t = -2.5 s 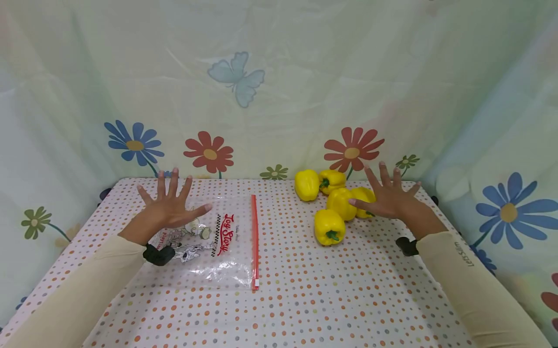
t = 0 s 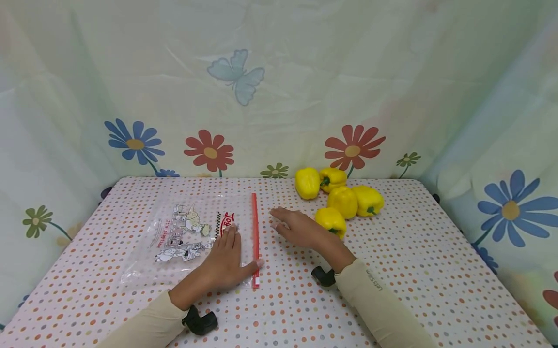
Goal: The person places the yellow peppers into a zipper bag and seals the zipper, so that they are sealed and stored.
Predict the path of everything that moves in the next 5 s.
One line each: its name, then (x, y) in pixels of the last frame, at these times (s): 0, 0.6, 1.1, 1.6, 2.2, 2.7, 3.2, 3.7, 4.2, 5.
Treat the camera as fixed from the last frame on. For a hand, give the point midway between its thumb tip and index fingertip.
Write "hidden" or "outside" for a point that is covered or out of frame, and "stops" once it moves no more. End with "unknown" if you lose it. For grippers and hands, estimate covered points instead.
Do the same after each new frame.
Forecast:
clear zipper bag with red seal: (196, 240) (197, 237) (196, 235) (204, 235) (213, 231) (221, 223) (223, 214) (225, 216) (227, 210) (230, 212)
left hand: (261, 245) (258, 246) (255, 243) (265, 245) (260, 236) (256, 240) (254, 242) (247, 246) (237, 233) (232, 224)
right hand: (284, 219) (284, 220) (276, 228) (278, 233) (281, 230) (283, 227) (283, 229) (283, 229) (281, 231) (281, 222)

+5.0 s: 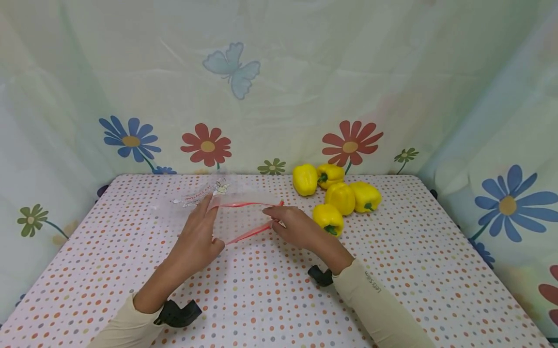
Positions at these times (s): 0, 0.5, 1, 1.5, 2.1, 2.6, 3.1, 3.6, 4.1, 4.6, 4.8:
clear zipper bag with red seal: (223, 211) (223, 210) (221, 209) (221, 208) (227, 202) (227, 201) (228, 199) (228, 201) (234, 205) stops
yellow bell pepper: (329, 218) (329, 218) (329, 218) (329, 218) (329, 218) (326, 220) (324, 220) (324, 221) (319, 206) (305, 200) (299, 200)
left hand: (229, 221) (227, 221) (221, 215) (219, 208) (225, 199) (225, 199) (230, 197) (231, 198) (239, 202) (243, 200) (245, 200)
right hand: (279, 219) (279, 213) (303, 201) (324, 205) (334, 215) (333, 218) (331, 215) (332, 215) (332, 200) (321, 197) (316, 198)

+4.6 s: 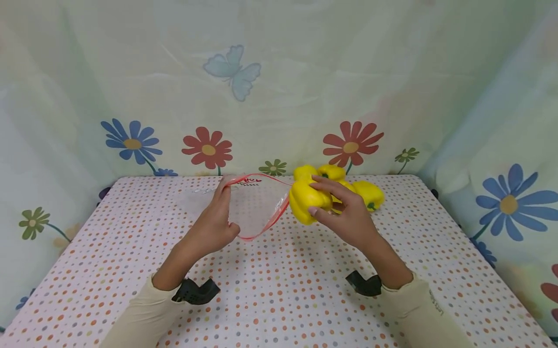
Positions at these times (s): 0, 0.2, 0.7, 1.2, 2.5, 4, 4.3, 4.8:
clear zipper bag with red seal: (237, 206) (239, 207) (242, 206) stops
yellow bell pepper: (309, 201) (303, 202) (288, 204) (275, 207) (272, 215) (237, 192) stops
right hand: (323, 197) (318, 198) (302, 202) (288, 205) (279, 208) (309, 190) (321, 182) (344, 181)

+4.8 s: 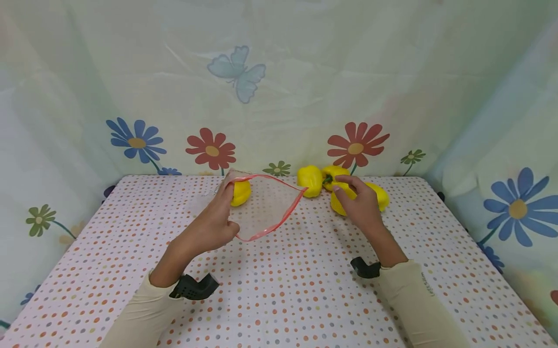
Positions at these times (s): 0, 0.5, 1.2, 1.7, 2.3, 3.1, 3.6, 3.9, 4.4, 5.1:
yellow bell pepper: (340, 200) (340, 200) (343, 200) (340, 198) (335, 199) (331, 193) (325, 186) (322, 185) (298, 195) (279, 201)
right hand: (348, 182) (359, 181) (354, 191) (357, 191) (348, 194) (349, 186) (344, 180) (343, 181) (320, 191) (299, 197)

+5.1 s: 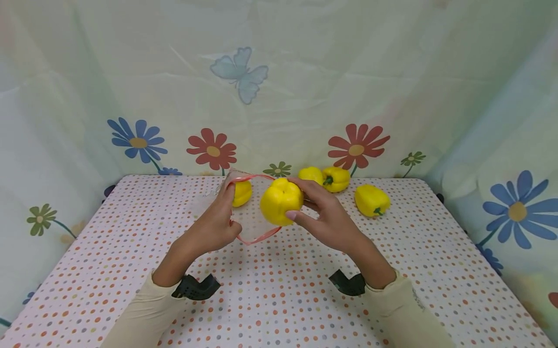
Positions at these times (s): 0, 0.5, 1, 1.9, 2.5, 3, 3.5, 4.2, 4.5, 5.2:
yellow bell pepper: (282, 202) (276, 206) (275, 209) (254, 205) (259, 201) stops
right hand: (300, 198) (292, 201) (289, 207) (295, 205) (292, 203) (305, 197) (331, 198) (365, 193) (376, 188) (387, 188)

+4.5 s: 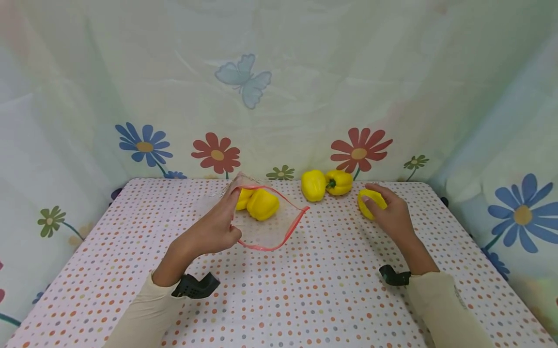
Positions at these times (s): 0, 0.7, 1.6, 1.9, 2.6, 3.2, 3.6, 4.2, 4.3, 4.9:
yellow bell pepper: (372, 203) (374, 203) (366, 195) (355, 189) (326, 192) (294, 214) (277, 225) (272, 221) (271, 220) (271, 213)
right hand: (379, 191) (390, 191) (384, 188) (374, 183) (345, 189) (315, 210) (297, 222) (289, 219) (288, 218) (287, 214)

